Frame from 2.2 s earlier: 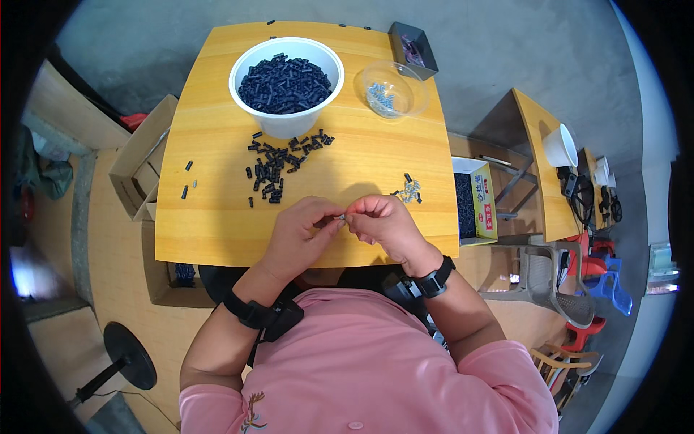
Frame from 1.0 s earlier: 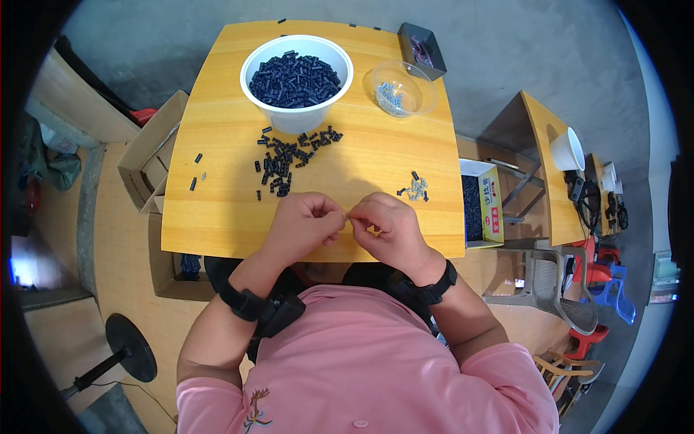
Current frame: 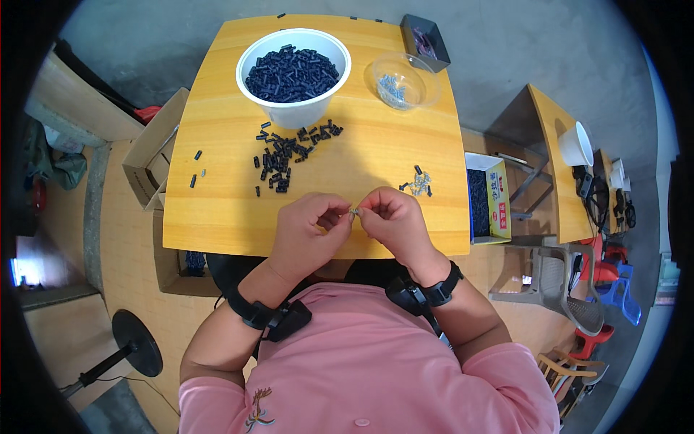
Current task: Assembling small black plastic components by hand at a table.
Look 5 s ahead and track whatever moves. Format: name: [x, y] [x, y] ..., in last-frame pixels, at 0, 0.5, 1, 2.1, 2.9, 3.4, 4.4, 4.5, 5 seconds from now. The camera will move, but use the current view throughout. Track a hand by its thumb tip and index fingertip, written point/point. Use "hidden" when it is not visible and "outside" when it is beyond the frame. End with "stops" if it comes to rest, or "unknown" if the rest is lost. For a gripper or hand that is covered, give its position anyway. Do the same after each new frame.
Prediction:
small tangle of metal springs: [355, 212] [354, 214] [352, 213] [356, 198] [356, 202] [355, 208] [367, 228] [371, 232] [367, 224]
left hand: [347, 219]/[346, 209] [349, 223]/[350, 209] [345, 209]/[349, 201] [356, 204]/[355, 191] [350, 211]/[353, 196] [347, 217]/[352, 204] [356, 232]/[358, 223] [361, 236]/[363, 227] [361, 224]/[360, 231]
right hand: [358, 212]/[358, 212] [355, 216]/[359, 215] [360, 217]/[364, 212] [357, 199]/[360, 202] [363, 200]/[360, 202] [361, 204]/[357, 205] [371, 219]/[366, 217] [373, 224]/[369, 221] [367, 225]/[372, 219]

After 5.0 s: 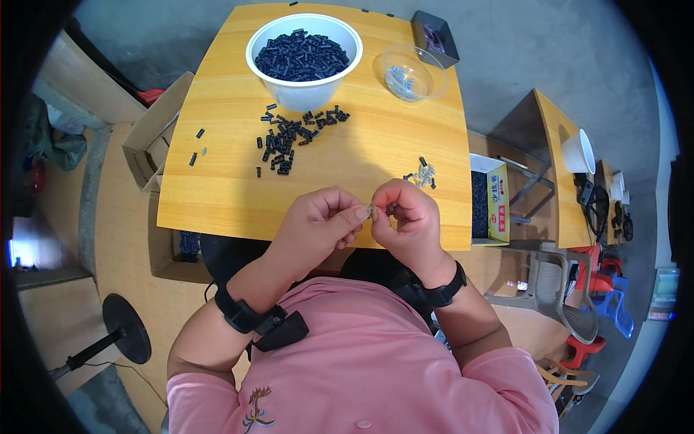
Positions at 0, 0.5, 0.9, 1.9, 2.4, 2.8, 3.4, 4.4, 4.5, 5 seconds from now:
small tangle of metal springs: [370, 209] [365, 213] [361, 207] [360, 209] [355, 226] [351, 240] [348, 237] [405, 193] [411, 197] hidden
left hand: [365, 208]/[363, 216] [354, 210]/[360, 221] [356, 215]/[354, 210] [347, 222]/[352, 209] [346, 227]/[349, 212] [344, 234]/[345, 241] [344, 231]/[346, 243] [406, 198]/[398, 195] [408, 196]/[400, 192] [393, 185]/[388, 176]
right hand: [369, 211]/[375, 205] [368, 212]/[376, 208] [368, 210]/[373, 205] [365, 213]/[372, 210] [364, 216]/[368, 213] [361, 243]/[365, 238] [357, 237]/[362, 232] [419, 218]/[418, 210] stops

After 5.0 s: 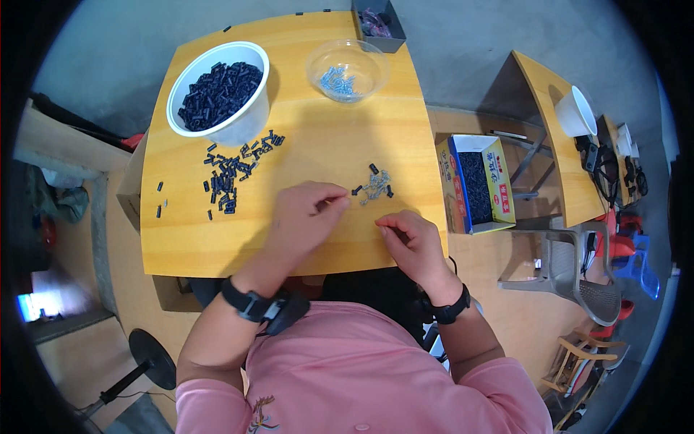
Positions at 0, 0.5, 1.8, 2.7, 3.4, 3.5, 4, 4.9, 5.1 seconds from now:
small silver spring: [281, 219] [281, 219] [382, 189] hidden hidden hidden hidden hidden hidden
bunch of small silver springs: hidden hidden hidden hidden hidden hidden [353, 67] [277, 189] [277, 186]
left hand: [343, 202]/[339, 193] [261, 220]/[261, 215] [358, 241]/[353, 179] [285, 229]/[277, 190] [219, 203]/[211, 190] [218, 201]/[214, 192] [218, 200]/[216, 193] stops
right hand: [386, 231]/[383, 225] [301, 221]/[299, 217] [386, 196]/[390, 194] [346, 90]/[345, 71] [348, 80]/[348, 77] [354, 80]/[353, 77] [355, 64]/[353, 63] [294, 188]/[282, 180] [290, 188]/[275, 173]

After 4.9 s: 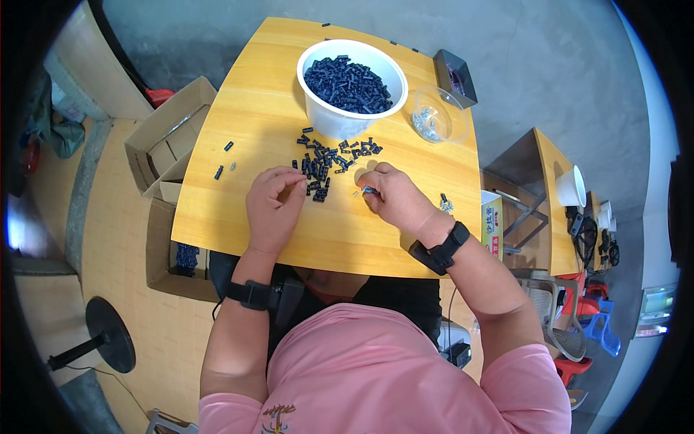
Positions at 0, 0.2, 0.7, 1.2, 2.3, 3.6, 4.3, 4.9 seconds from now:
left hand: [303, 185]/[302, 179] [300, 183]/[301, 178] [293, 184]/[290, 165] [204, 193]/[202, 182] [289, 172]/[295, 160] [341, 240]/[345, 234] [339, 240]/[342, 235] [341, 234]/[345, 226]
right hand: [374, 195]/[365, 184] [370, 194]/[361, 176] [377, 216]/[371, 200] [342, 254]/[348, 250] [354, 263]/[353, 255] [359, 245]/[354, 235] [388, 183]/[387, 178] [398, 185]/[395, 178]

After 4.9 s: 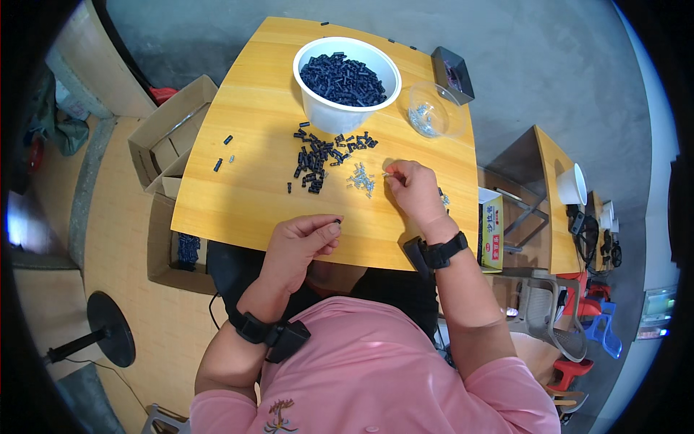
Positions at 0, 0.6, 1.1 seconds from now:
small black plastic piece: [337, 221] [346, 226] [359, 235]
small silver spring: [385, 175] [375, 202] [364, 234]
left hand: [335, 226]/[339, 218] [344, 231]/[348, 221] [359, 242]/[359, 231]
right hand: [393, 180]/[391, 173] [386, 191]/[389, 188] [371, 236]/[370, 230]

